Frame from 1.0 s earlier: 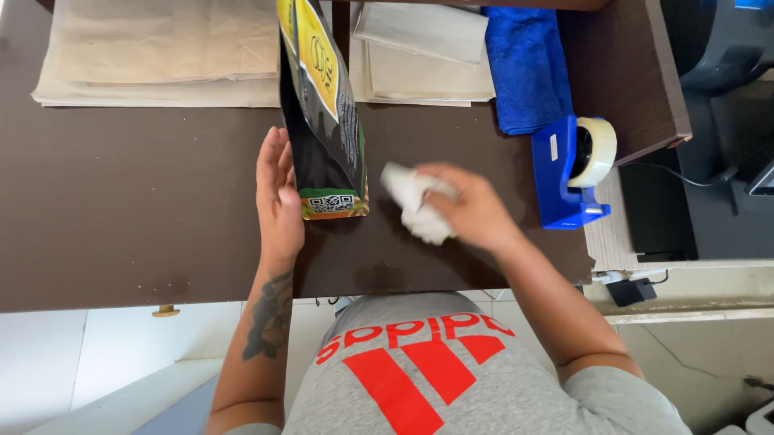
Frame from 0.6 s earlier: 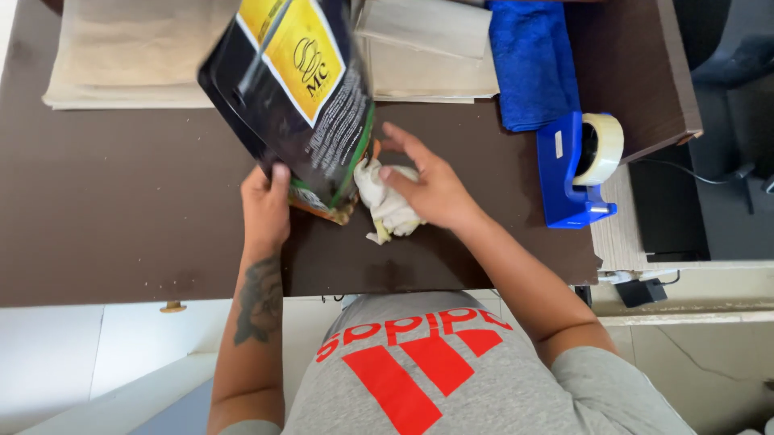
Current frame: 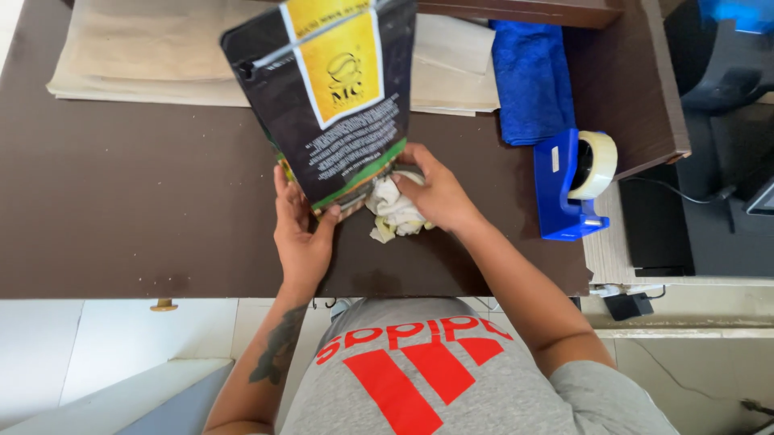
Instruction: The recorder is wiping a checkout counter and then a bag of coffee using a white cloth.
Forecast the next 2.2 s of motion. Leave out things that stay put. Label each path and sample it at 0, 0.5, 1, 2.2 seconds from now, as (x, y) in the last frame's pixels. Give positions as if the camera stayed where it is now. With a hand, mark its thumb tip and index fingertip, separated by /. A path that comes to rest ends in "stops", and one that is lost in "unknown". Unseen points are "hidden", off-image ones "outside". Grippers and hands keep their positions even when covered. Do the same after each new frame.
black coffee bag with yellow label: (333, 103) (476, 54) outside outside
crumpled white cloth: (397, 207) (495, 180) (595, 88) outside
left hand: (337, 209)/(295, 172) (408, 146)/(405, 109) (496, 41)/outside outside
right hand: (395, 178)/(394, 151) (501, 142)/(512, 112) (600, 30)/outside outside

